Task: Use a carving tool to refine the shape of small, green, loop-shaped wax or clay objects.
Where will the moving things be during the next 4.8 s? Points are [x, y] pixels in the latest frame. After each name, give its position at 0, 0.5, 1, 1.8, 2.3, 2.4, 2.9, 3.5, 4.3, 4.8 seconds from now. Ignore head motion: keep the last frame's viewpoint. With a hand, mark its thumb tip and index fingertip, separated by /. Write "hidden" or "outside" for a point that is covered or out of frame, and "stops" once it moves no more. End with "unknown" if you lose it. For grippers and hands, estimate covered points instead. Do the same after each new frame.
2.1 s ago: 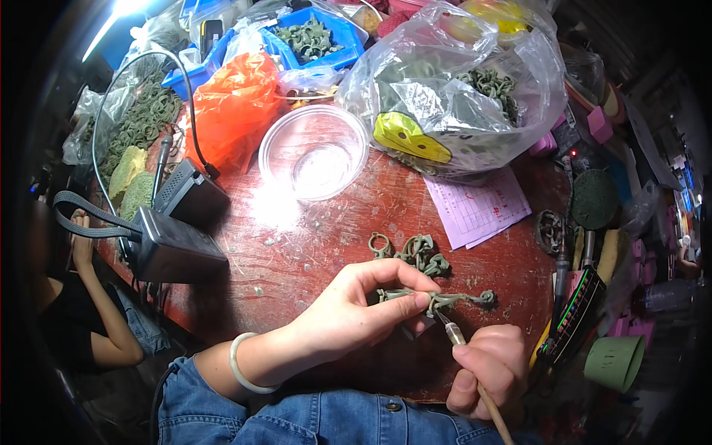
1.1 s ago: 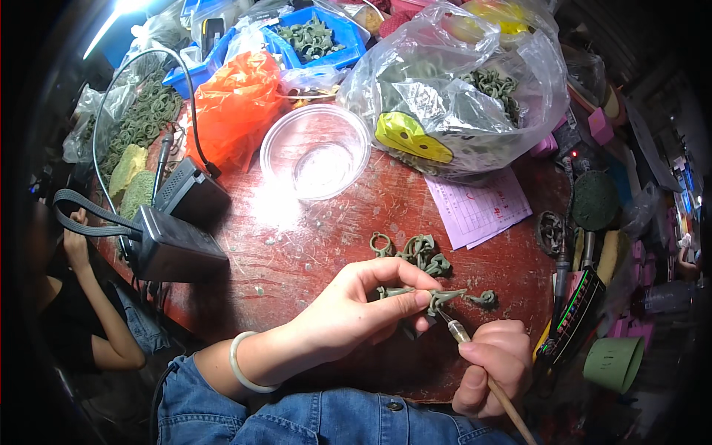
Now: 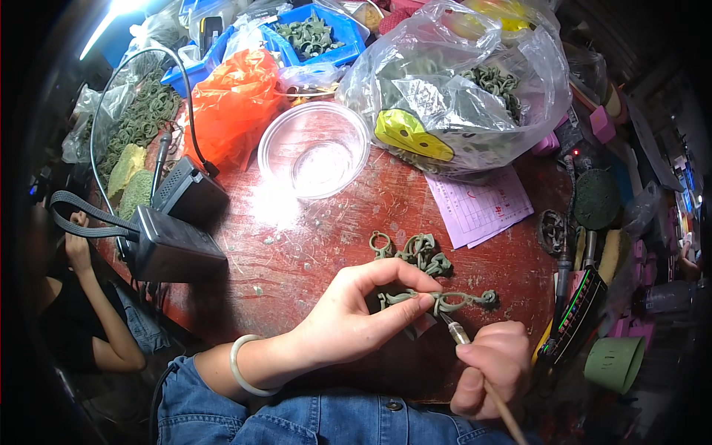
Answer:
wooden-handled carving knife: [482, 376] [510, 367] [500, 372] [516, 356] [511, 370] [506, 368] [502, 371] [507, 361] [503, 369] [494, 373]
right hand: [456, 364]/[462, 343] [484, 359]/[481, 339] [469, 355]/[471, 338] [492, 350]/[489, 331] [488, 364]/[488, 341] [477, 359]/[480, 338] [473, 356]/[473, 338] [484, 355]/[479, 335] [469, 353]/[467, 340] [462, 356]/[464, 344]

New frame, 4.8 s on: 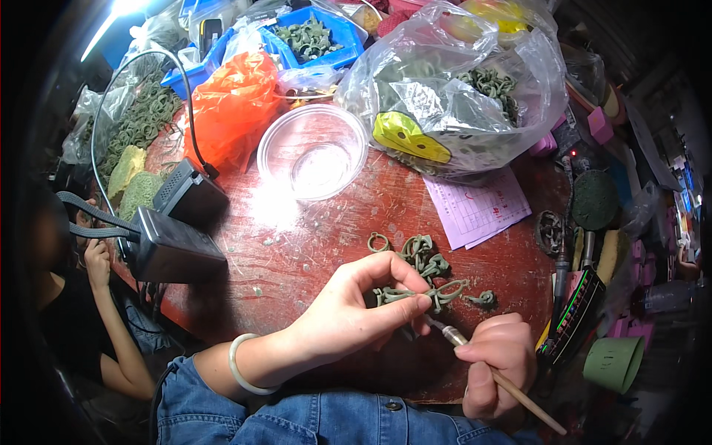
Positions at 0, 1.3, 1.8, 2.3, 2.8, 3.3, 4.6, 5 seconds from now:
wooden-handled carving knife: [494, 374] [495, 362] [506, 356] [504, 348] [503, 351] [522, 360] [487, 378] [483, 377]
green wax chain of loops: [427, 296] [421, 289] [421, 295] [410, 302] [409, 302] [415, 287] [427, 313] [426, 315]
left hand: [424, 301]/[419, 291] [420, 305]/[430, 280] [416, 285]/[431, 285] [405, 280]/[426, 295] [393, 285]/[418, 297] [414, 308]/[428, 287] [417, 322]/[434, 300] [417, 325]/[433, 301]
right hand: [463, 358]/[464, 345] [474, 346]/[476, 331] [485, 340]/[488, 323] [484, 338]/[487, 322] [483, 342]/[483, 326] [510, 361]/[509, 336] [465, 368]/[472, 353] [457, 368]/[466, 349]

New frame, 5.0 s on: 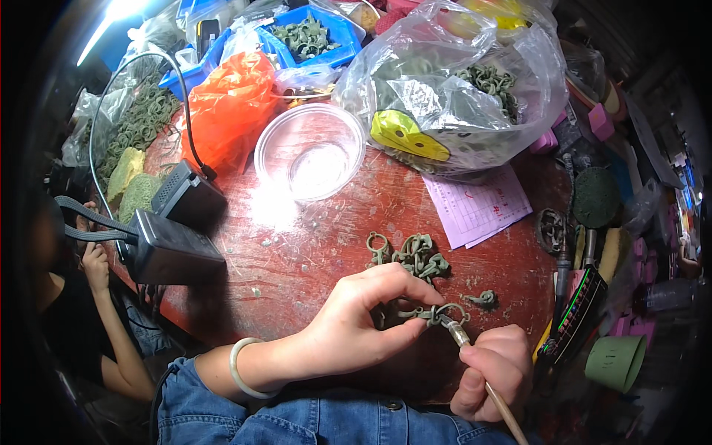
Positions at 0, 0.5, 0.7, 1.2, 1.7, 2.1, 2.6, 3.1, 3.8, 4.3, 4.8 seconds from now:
wooden-handled carving knife: [483, 378] [527, 376] [541, 359] [544, 346] [518, 375] [522, 372] [525, 367] [524, 368] [527, 367] [518, 372] [515, 375]
green wax chain of loops: [425, 315] [426, 306] [427, 306] [429, 315] [427, 328] [428, 329] [427, 331] [428, 330] [430, 324] stops
left hand: [416, 325]/[432, 301] [423, 315]/[436, 296] [420, 311]/[436, 295] [425, 320]/[445, 307] [415, 334]/[444, 324] [418, 334]/[444, 328] [417, 338]/[444, 330] [420, 335]/[442, 330] [427, 327]/[447, 315] [424, 325]/[442, 314] [423, 328]/[442, 319]
right hand: [457, 369]/[466, 350] [530, 397]/[521, 372] [550, 371]/[534, 348] [550, 343]/[525, 332] [496, 367]/[489, 351] [507, 371]/[492, 355] [513, 363]/[495, 351] [519, 367]/[502, 348] [520, 372]/[504, 346] [508, 370]/[499, 353] [502, 377]/[495, 355]

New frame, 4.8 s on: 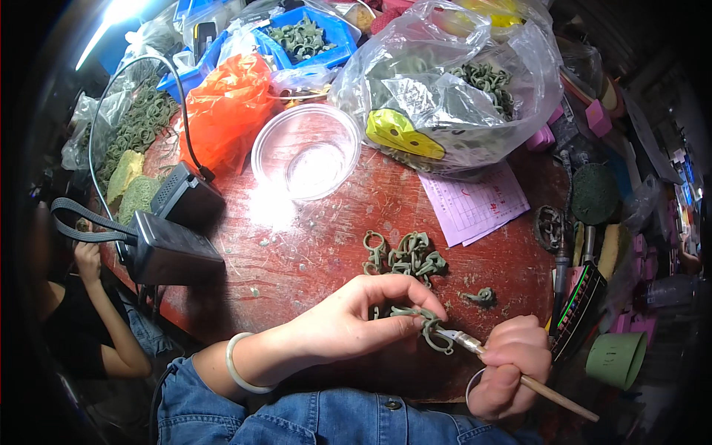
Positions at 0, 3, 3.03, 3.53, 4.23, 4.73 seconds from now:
wooden-handled carving knife: [515, 375] [471, 335] [471, 334] [517, 329] [508, 388] [507, 395]
left hand: [422, 327]/[442, 318] [432, 337]/[453, 308] [433, 343]/[454, 314] [421, 334]/[435, 301] [425, 337]/[441, 311] [420, 336]/[443, 315]
right hand: [501, 376]/[494, 354] [434, 343]/[447, 329] [433, 346]/[444, 333] [532, 361]/[511, 309] [480, 375]/[478, 355] [481, 388]/[477, 366]

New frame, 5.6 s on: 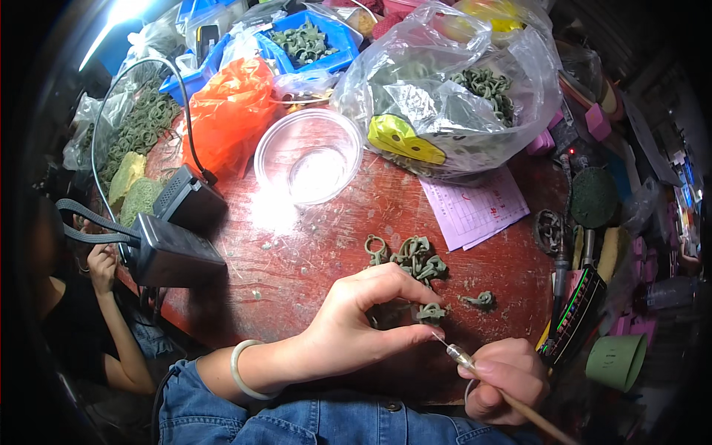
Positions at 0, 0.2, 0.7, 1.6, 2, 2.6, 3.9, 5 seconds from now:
wooden-handled carving knife: [502, 393] [482, 393] [547, 351] [494, 314] [539, 310] [511, 362] [498, 375] [495, 380]
green wax chain of loops: [424, 314] [428, 314] [320, 145] [311, 158] stops
small knotted green wax loop piece: [433, 267] [433, 267] [433, 267] [451, 306] [445, 313] [432, 301] [431, 307] [431, 307]
left hand: [424, 335]/[429, 303] [430, 334]/[431, 304] [332, 156]/[326, 123] [436, 325]/[452, 285] [435, 336]/[446, 308] [426, 321]/[443, 291] [426, 324]/[441, 294] [429, 317]/[439, 294]
right hand: [471, 397]/[488, 363] [456, 397]/[469, 365] [529, 343]/[526, 325] [465, 306]/[472, 293] [550, 318]/[518, 315] [461, 345]/[481, 326] [447, 352]/[471, 333] [441, 356]/[466, 338]

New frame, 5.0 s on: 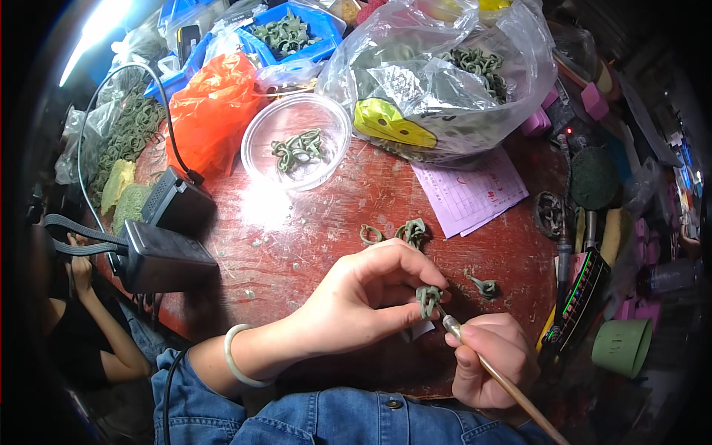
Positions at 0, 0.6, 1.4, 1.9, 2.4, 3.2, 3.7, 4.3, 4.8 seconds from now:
wooden-handled carving knife: [498, 375] [525, 354] [508, 367] [497, 375] [506, 377] [521, 350] [509, 363] [510, 362] [506, 367]
small knotted green wax loop piece: [428, 299] [427, 295] [427, 308] [429, 312] [427, 304] [438, 287] [433, 294] stops
left hand: [427, 310]/[436, 285] [425, 311]/[434, 282] [425, 315]/[434, 285] [422, 317]/[435, 296] [426, 317]/[435, 288] [431, 316]/[454, 287] stops
right hand: [441, 351]/[466, 332] [467, 342]/[483, 320] [451, 357]/[472, 324] [448, 364]/[470, 332] [455, 371]/[476, 336] [489, 337]/[491, 317] [473, 351]/[473, 328] [475, 345]/[477, 323] [466, 350]/[473, 328]

